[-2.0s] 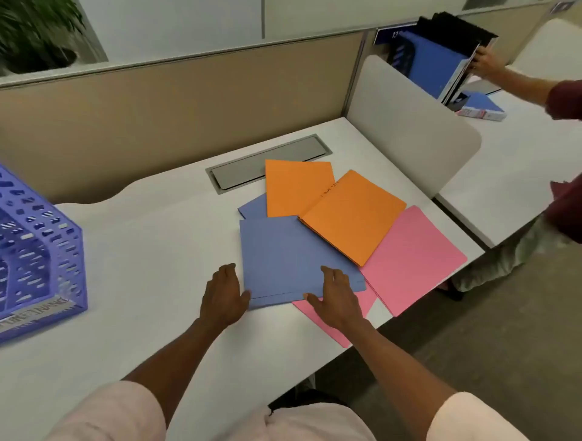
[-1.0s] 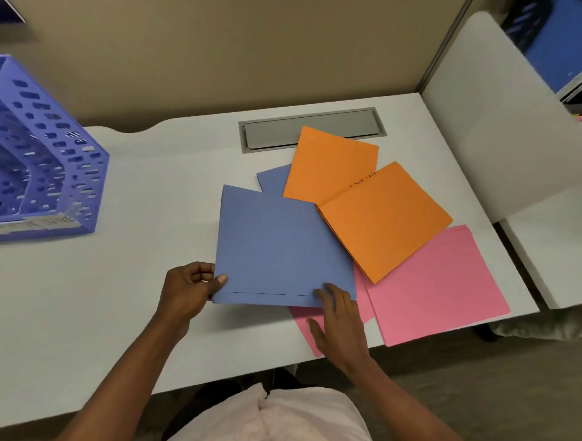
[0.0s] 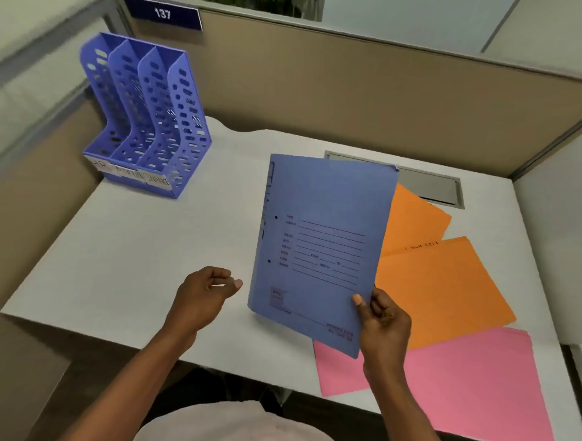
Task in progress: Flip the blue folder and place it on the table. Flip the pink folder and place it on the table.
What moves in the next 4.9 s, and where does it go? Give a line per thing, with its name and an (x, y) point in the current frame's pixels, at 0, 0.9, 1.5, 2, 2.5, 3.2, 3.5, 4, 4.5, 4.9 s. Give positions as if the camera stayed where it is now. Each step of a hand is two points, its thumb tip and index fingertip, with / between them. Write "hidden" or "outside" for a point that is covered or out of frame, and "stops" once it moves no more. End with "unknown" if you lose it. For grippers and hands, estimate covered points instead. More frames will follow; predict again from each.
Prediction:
blue paper folder: (323, 247) (187, 252) (159, 254) (112, 263) (110, 262) (106, 253) stops
pink HR folder: (346, 368) (346, 368) (346, 368) (346, 368) (346, 368) (346, 368) (346, 368) (346, 368) (352, 333) (350, 330)
left hand: (239, 279)/(231, 272) (120, 272)/(110, 246) (76, 275)/(71, 248) (50, 281)/(44, 273) (48, 277)/(37, 266) (119, 265)/(120, 254) (191, 280)/(184, 277) (312, 300)/(306, 280) (323, 301)/(311, 284) (311, 298)/(306, 293)
right hand: (356, 296)/(358, 285) (215, 295)/(222, 279) (179, 305)/(186, 288) (131, 295)/(148, 274) (118, 291)/(139, 273) (202, 310)/(209, 307) (247, 320)/(252, 318) (351, 356)/(369, 345) (379, 343)/(406, 330) (389, 346)/(406, 330)

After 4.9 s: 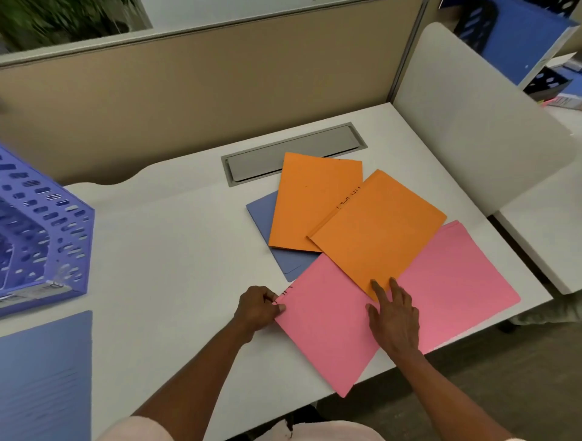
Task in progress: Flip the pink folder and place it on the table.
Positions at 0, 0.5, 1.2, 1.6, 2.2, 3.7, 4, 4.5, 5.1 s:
pink HR folder: (329, 318) (252, 324) (228, 320) (206, 324) (189, 330) (81, 400) (79, 407) (83, 403) (121, 364)
left hand: (280, 310)/(274, 307) (178, 325)/(178, 324) (114, 322)/(115, 312) (120, 324)/(91, 302) (155, 363)/(143, 338) (87, 395)/(55, 364) (87, 403)/(70, 375) (99, 396)/(87, 376) (123, 388)/(118, 388)
right hand: (369, 306)/(376, 283) (362, 296)/(372, 276) (300, 294)/(302, 294) (288, 336)/(293, 312) (270, 342)/(278, 326) (194, 372)/(196, 337) (193, 364)/(191, 339) (196, 363)/(201, 331) (209, 364)/(215, 344)

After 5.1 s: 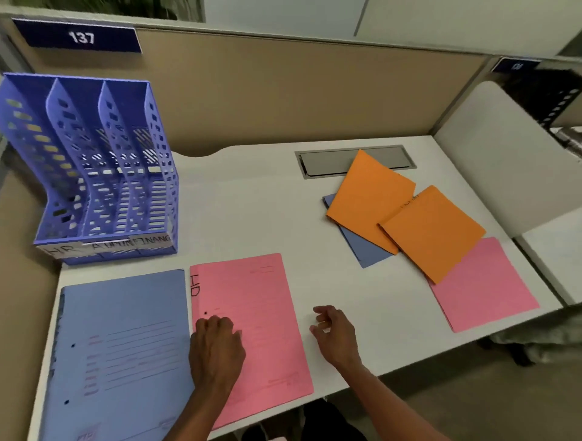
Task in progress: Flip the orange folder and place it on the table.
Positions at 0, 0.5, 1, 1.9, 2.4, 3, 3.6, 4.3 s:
orange ADMIN folder: (433, 232) (433, 232) (433, 232) (425, 242) (415, 216) (370, 275) (365, 283) (376, 265)
left hand: (239, 338)/(232, 337) (326, 289)/(319, 295) (398, 234)/(386, 226) (403, 235)/(389, 225) (379, 194)/(375, 216) (337, 242)/(332, 238) (345, 276)/(344, 246) (376, 290)/(368, 241)
right hand: (312, 326)/(316, 310) (409, 310)/(408, 303) (454, 275)/(460, 272) (444, 279)/(452, 275) (444, 275)/(454, 265) (433, 252)/(437, 247) (408, 271)/(400, 268) (400, 257)/(388, 262)

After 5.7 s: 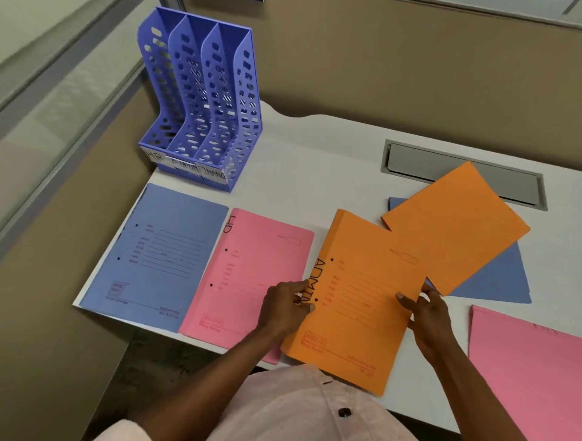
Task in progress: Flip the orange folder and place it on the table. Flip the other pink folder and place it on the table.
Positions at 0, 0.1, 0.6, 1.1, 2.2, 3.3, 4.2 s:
pink HR folder: (532, 375) (532, 375) (532, 375) (532, 375) (513, 380) (479, 261) (387, 274)
left hand: (312, 308)/(309, 283) (308, 313)/(310, 293) (313, 312)/(301, 306) (358, 320)/(345, 297) (476, 341)/(468, 326) (395, 253)/(402, 252) (349, 255)/(350, 235)
right hand: (396, 295)/(409, 281) (387, 300)/(403, 284) (374, 299)/(396, 291) (423, 338)/(436, 328) (494, 421)/outside (508, 320)/(521, 315) (461, 297)/(470, 280)

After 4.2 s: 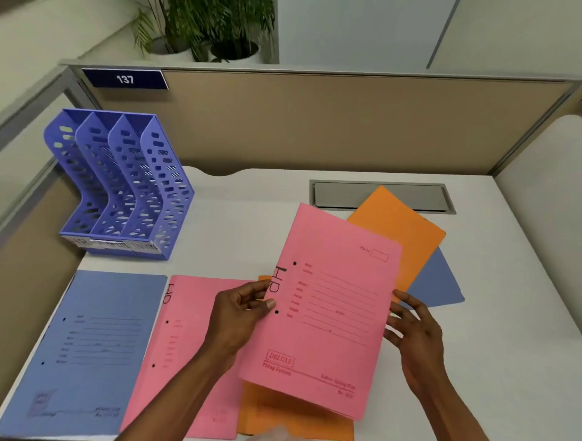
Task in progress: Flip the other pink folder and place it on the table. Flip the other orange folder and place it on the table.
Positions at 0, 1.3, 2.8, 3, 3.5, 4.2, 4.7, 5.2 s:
pink HR folder: (326, 307) (216, 333) (192, 343) stops
orange ADMIN folder: (400, 227) (400, 227) (400, 227) (400, 227) (400, 227) (382, 251) (389, 229) (399, 216)
left hand: (272, 301)/(270, 281) (167, 353)/(156, 319) (191, 320)/(182, 318) (252, 297)/(245, 298) (319, 263)/(304, 247) (334, 271)/(329, 257) (329, 256)/(330, 246) (316, 249)/(317, 258)
right hand: (387, 314)/(390, 295) (258, 334)/(274, 313) (313, 349)/(307, 347) (356, 346)/(350, 341) (404, 310)/(406, 306) (395, 293)/(414, 292) (408, 284)/(422, 277) (418, 296)/(424, 287)

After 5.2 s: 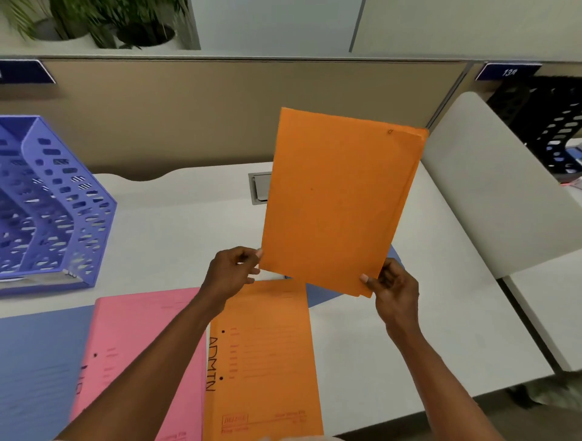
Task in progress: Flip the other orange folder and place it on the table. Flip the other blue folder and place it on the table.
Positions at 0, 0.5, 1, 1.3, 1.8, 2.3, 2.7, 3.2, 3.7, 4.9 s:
orange ADMIN folder: (338, 202) (272, 334) (247, 363) (234, 362) (246, 369) (251, 359) (252, 361) (254, 367) (261, 358) (273, 339)
blue paper folder: (322, 296) (322, 296) (322, 296) (322, 296) (322, 296) (322, 296) (322, 296) (322, 296) (322, 296) (394, 211)
left hand: (259, 250)/(262, 258) (194, 315)/(219, 313) (180, 372)/(172, 312) (176, 367)/(164, 328) outside/(186, 349) (222, 402)/(186, 336) (233, 386)/(204, 353) (239, 380)/(216, 362) (243, 371)/(223, 367) (304, 232)/(294, 217)
right hand: (363, 277)/(367, 268) (348, 308)/(345, 296) (314, 319)/(315, 300) (294, 339)/(297, 322) (289, 358)/(293, 337) (295, 351)/(305, 331) (289, 344)/(304, 326) (292, 349)/(311, 332) (301, 342)/(310, 329) (361, 273)/(364, 277)

